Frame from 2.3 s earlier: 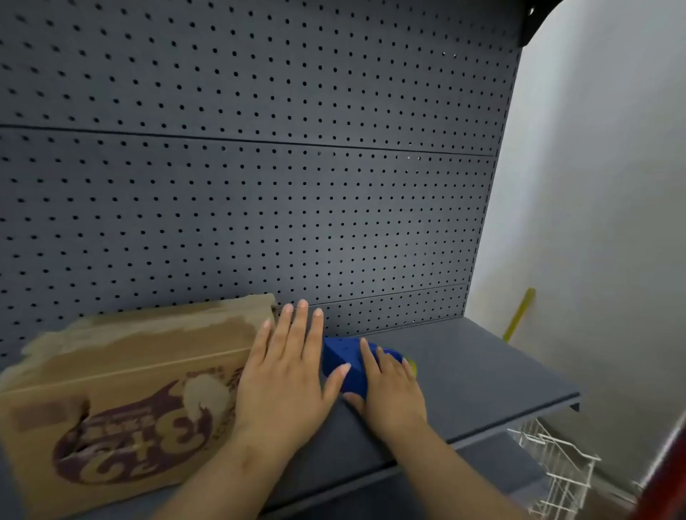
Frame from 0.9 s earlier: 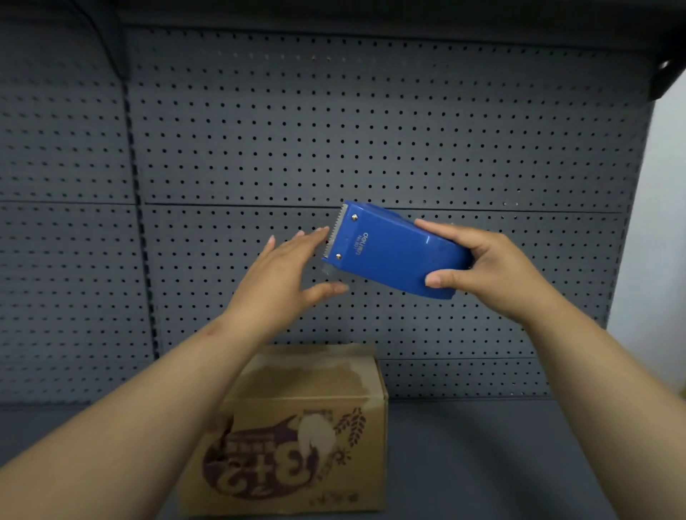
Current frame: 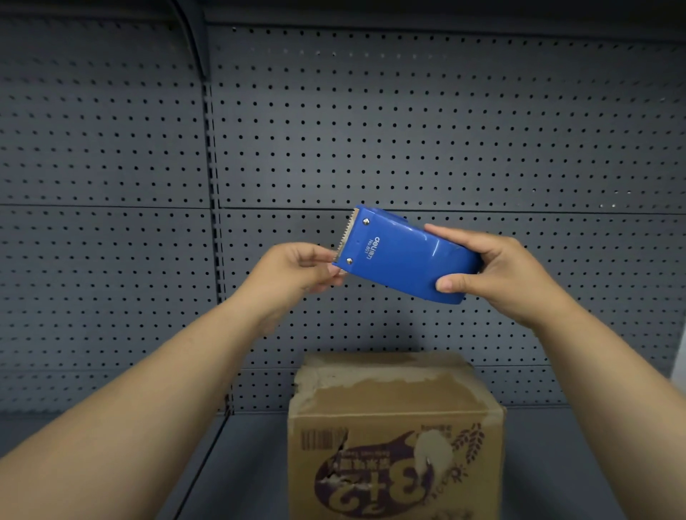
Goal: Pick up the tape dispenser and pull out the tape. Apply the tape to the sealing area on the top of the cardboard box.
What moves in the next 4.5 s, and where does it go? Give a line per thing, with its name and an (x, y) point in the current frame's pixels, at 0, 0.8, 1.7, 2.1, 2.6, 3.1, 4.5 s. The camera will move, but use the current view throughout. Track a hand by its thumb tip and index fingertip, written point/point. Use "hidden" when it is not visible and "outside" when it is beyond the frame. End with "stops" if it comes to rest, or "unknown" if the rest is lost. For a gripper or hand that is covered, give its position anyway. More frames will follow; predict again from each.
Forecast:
blue tape dispenser with tape roll: (407, 255) (406, 294) (486, 318) (477, 319) (471, 326) (455, 335) (462, 347)
left hand: (337, 269)/(347, 263) (330, 287)/(333, 283) (300, 314)/(303, 316) (321, 326)/(315, 329) (316, 354)/(310, 364) (308, 372)/(299, 378) (379, 363)/(364, 339)
right hand: (431, 283)/(429, 229) (431, 317)/(419, 262) (517, 340)/(487, 296) (486, 333)/(460, 291) (467, 333)/(446, 317) (445, 338)/(437, 329) (457, 348)/(441, 336)

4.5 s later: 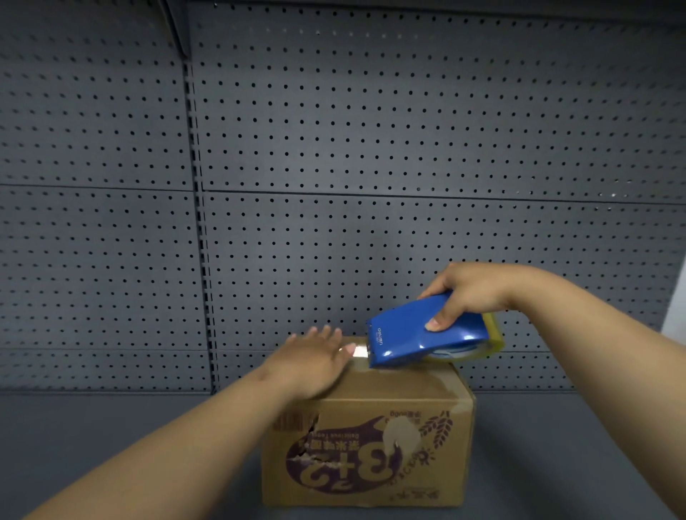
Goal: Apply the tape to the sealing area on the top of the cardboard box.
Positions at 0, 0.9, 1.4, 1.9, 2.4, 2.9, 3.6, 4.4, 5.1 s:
blue tape dispenser with tape roll: (432, 330) (437, 332) (496, 337) (496, 337) (493, 339) (497, 338) (518, 341) (515, 347) (508, 317)
left hand: (353, 345)/(342, 323) (350, 357)/(345, 339) (350, 358)/(345, 338) (434, 363)/(423, 338) (431, 364)/(423, 348) (434, 366)/(424, 346) (430, 364)/(424, 349) (434, 371)/(433, 352) (436, 369)/(430, 344)
right hand: (426, 331)/(414, 320) (414, 289)/(441, 313) (473, 294)/(496, 318) (467, 291)/(497, 310) (465, 295)/(494, 315) (501, 353)/(465, 305) (553, 340)/(491, 309) (528, 342)/(468, 320) (512, 322)/(478, 283)

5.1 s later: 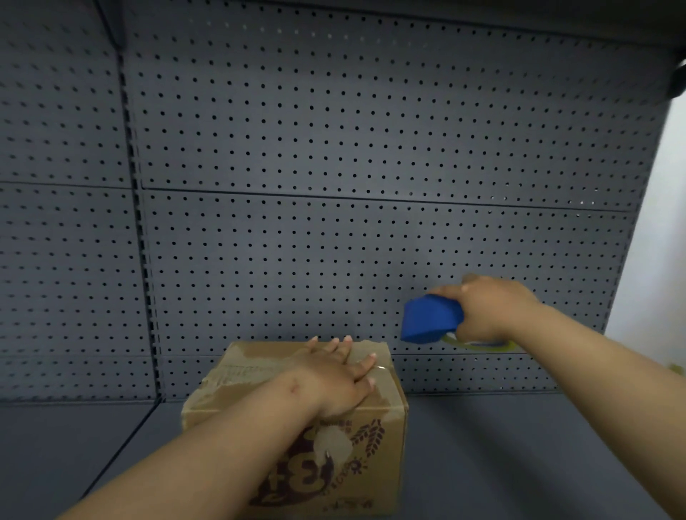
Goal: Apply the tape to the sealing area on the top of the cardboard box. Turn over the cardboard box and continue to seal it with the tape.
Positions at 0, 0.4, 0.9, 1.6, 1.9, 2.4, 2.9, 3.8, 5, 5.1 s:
blue tape dispenser with tape roll: (448, 321) (439, 303) (386, 283) (228, 313) (218, 317) (206, 314) (228, 309) (259, 318) (348, 407) (346, 409)
printed cardboard box: (295, 432) (297, 434) (283, 444) (234, 444) stops
left hand: (373, 373)/(374, 348) (424, 388)/(370, 354) (266, 445)/(310, 387) (160, 284)/(205, 293) (150, 287)/(195, 299) (172, 285)/(213, 292) (149, 281)/(203, 300) (131, 311)/(147, 318) (154, 410)/(146, 419) (157, 412)/(140, 426)
right hand: (451, 325)/(422, 286) (435, 312)/(423, 257) (387, 307)/(388, 240) (273, 343)/(227, 264) (263, 347)/(213, 267) (254, 345)/(196, 267) (265, 342)/(231, 260) (293, 349)/(255, 278) (390, 439)/(343, 361) (386, 438)/(341, 360)

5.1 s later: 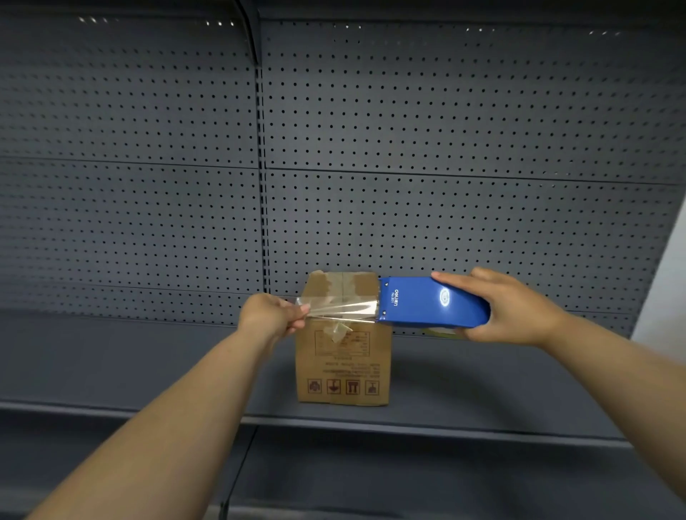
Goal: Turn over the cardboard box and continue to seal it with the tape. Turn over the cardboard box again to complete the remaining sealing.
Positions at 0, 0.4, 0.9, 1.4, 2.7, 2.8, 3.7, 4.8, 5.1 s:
blue tape dispenser with tape roll: (434, 303) (423, 304) (423, 312) (424, 311) (449, 324) (447, 323) (441, 293) (426, 257) (416, 257)
printed cardboard box: (344, 340) (344, 340) (344, 340) (344, 340) (344, 340) (344, 340) (344, 340) (356, 348) (367, 348)
left hand: (309, 306)/(301, 313) (307, 317)/(296, 326) (306, 315)/(286, 329) (344, 313)/(351, 281) (361, 326)/(368, 304) (362, 326)/(368, 304) (408, 315)/(384, 303) (329, 288)/(303, 286) (339, 282)/(328, 283)
right hand: (458, 326)/(435, 269) (444, 324)/(419, 271) (440, 334)/(423, 280) (441, 332)/(422, 278) (464, 345)/(435, 294) (456, 339)/(432, 288) (451, 307)/(439, 260) (434, 278)/(437, 229) (432, 281)/(423, 229)

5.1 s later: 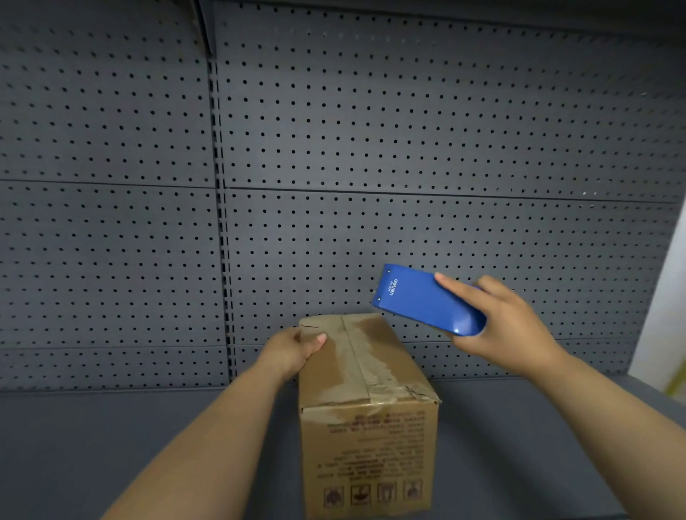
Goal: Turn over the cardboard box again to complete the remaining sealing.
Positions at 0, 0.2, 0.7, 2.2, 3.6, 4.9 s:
blue tape dispenser with tape roll: (430, 301) (425, 305) (437, 328) (537, 385) (509, 396) (522, 396)
left hand: (327, 332)/(312, 331) (329, 318)/(324, 318) (361, 299)/(385, 306) (301, 350)/(310, 360) (304, 373)/(294, 369) (386, 403)/(391, 364)
right hand: (451, 331)/(439, 267) (453, 334)/(434, 270) (470, 357)/(446, 290) (566, 422)/(553, 349) (529, 435)/(511, 363) (561, 437)/(518, 361)

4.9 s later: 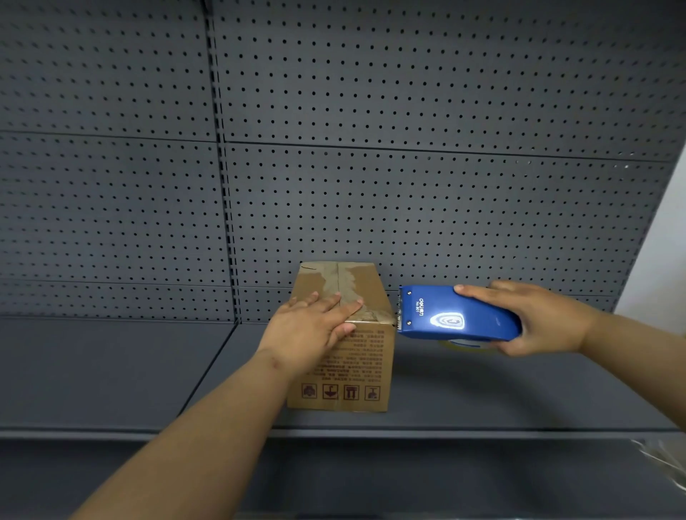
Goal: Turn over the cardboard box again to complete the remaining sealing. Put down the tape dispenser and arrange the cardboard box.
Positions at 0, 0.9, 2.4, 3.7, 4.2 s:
blue tape dispenser with tape roll: (459, 315) (466, 312) (449, 298) (462, 316) (436, 343)
left hand: (351, 322)/(360, 294) (352, 322)/(361, 296) (353, 311)/(386, 273) (429, 350)/(423, 337) (327, 302)/(284, 278)
right hand: (487, 348)/(457, 286) (499, 337)/(451, 280) (456, 314)/(441, 268) (451, 340)/(460, 293) (422, 353)/(426, 326)

